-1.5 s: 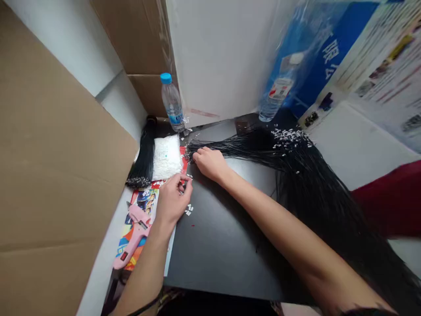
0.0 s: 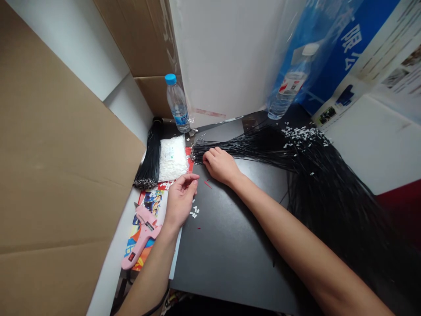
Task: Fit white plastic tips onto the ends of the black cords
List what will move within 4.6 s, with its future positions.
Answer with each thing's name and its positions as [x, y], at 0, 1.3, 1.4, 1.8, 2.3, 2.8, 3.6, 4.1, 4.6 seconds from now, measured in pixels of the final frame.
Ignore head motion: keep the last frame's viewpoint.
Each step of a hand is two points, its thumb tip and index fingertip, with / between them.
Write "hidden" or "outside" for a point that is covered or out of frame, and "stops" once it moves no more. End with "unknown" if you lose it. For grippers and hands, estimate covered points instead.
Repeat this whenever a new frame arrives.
black cord: hidden hidden hidden hidden hidden [271, 155] [276, 195] [277, 203] [277, 206]
white plastic tip: [197, 178] [199, 179] [197, 179] [194, 177] [195, 177] [198, 176] [213, 188] [217, 191] [218, 193]
left hand: [198, 181]/[198, 178] [201, 179]/[199, 178] [199, 178]/[197, 177] [195, 176]/[192, 176] [197, 176]/[193, 176] [202, 178]/[198, 173] [216, 189]/[211, 188] [218, 192]/[215, 189] [220, 194]/[219, 192]
right hand: [205, 161]/[205, 160] [202, 165]/[201, 165] [202, 165]/[202, 166] [200, 168]/[198, 167] [196, 169]/[198, 169] [225, 120]/[219, 120] [224, 186]/[220, 185] [220, 194]/[220, 195] [220, 195]/[221, 200]

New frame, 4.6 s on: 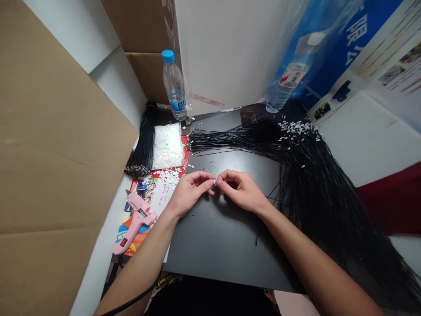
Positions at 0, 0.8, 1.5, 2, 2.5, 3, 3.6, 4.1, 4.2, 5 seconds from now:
black cord: [271, 194] [270, 197] [270, 196] [268, 198] [266, 201] [265, 201] [265, 202] [268, 198] stops

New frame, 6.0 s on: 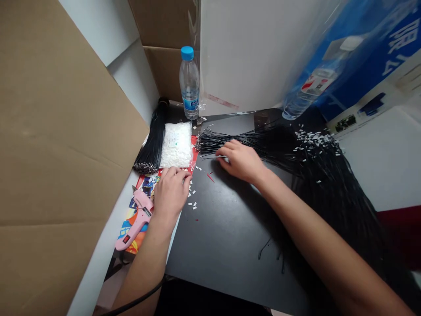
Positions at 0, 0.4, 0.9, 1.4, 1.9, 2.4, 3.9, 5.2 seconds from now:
black cord: hidden hidden hidden hidden [288, 216] [287, 219] [283, 216] [278, 220]
white plastic tip: hidden hidden hidden [209, 177] [218, 183] [220, 186] [221, 191] [221, 186]
left hand: [189, 176]/[190, 178] [190, 175]/[191, 177] [191, 173]/[194, 174] [211, 176]/[208, 178] [221, 185]/[218, 180] [223, 187]/[221, 185] [225, 191]/[221, 189] [224, 187]/[221, 186]
right hand: [220, 158]/[217, 157] [206, 158]/[207, 159] [205, 151]/[203, 153] unknown

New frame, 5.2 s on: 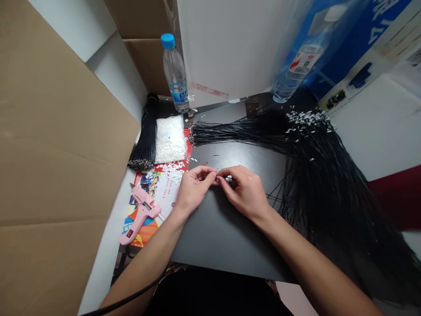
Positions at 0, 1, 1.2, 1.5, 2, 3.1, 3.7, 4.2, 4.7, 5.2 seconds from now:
black cord: [274, 197] [273, 198] [273, 197] [278, 196] [296, 185] hidden hidden hidden hidden hidden
black cord: hidden hidden hidden hidden hidden hidden [269, 138] [301, 181] [236, 177] [234, 177]
white plastic tip: [217, 173] [219, 173] [217, 173] [219, 173] [290, 121] hidden hidden hidden hidden hidden
white plastic tip: hidden hidden hidden hidden hidden hidden hidden [207, 166] [218, 173] [220, 174]
left hand: [219, 173]/[217, 173] [221, 173]/[218, 173] [221, 173]/[218, 173] [220, 172]/[216, 170] [199, 166]/[200, 158] [189, 165]/[187, 165] [189, 166]/[190, 166] [208, 167]/[207, 163] [223, 174]/[216, 172] [222, 177]/[219, 175]
right hand: [220, 178]/[218, 179] [221, 176]/[221, 181] [219, 175]/[218, 181] [224, 175]/[221, 176] [290, 126]/[286, 129] [196, 144]/[197, 146] [208, 96]/[203, 99] [262, 127]/[253, 127] [224, 172]/[222, 175] [221, 172]/[221, 174]

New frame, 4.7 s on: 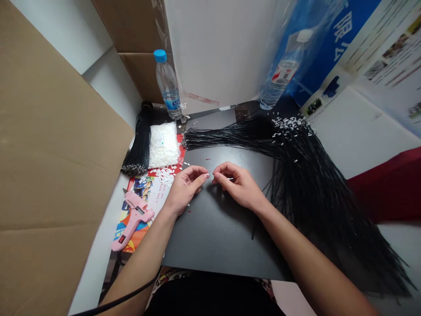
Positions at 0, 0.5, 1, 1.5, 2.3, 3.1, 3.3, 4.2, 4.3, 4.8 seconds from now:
white plastic tip: [209, 175] [211, 177] [211, 177] [214, 178] [213, 178] [215, 181] stops
left hand: [212, 176]/[207, 174] [213, 179]/[210, 177] [214, 182]/[210, 175] [214, 179]/[214, 177] [214, 179]/[213, 177] [218, 181]/[216, 179] stops
right hand: [214, 174]/[213, 177] [212, 174]/[212, 176] [214, 176]/[212, 178] [216, 177]/[215, 180] [216, 181]/[214, 184] [219, 184]/[217, 189] stops

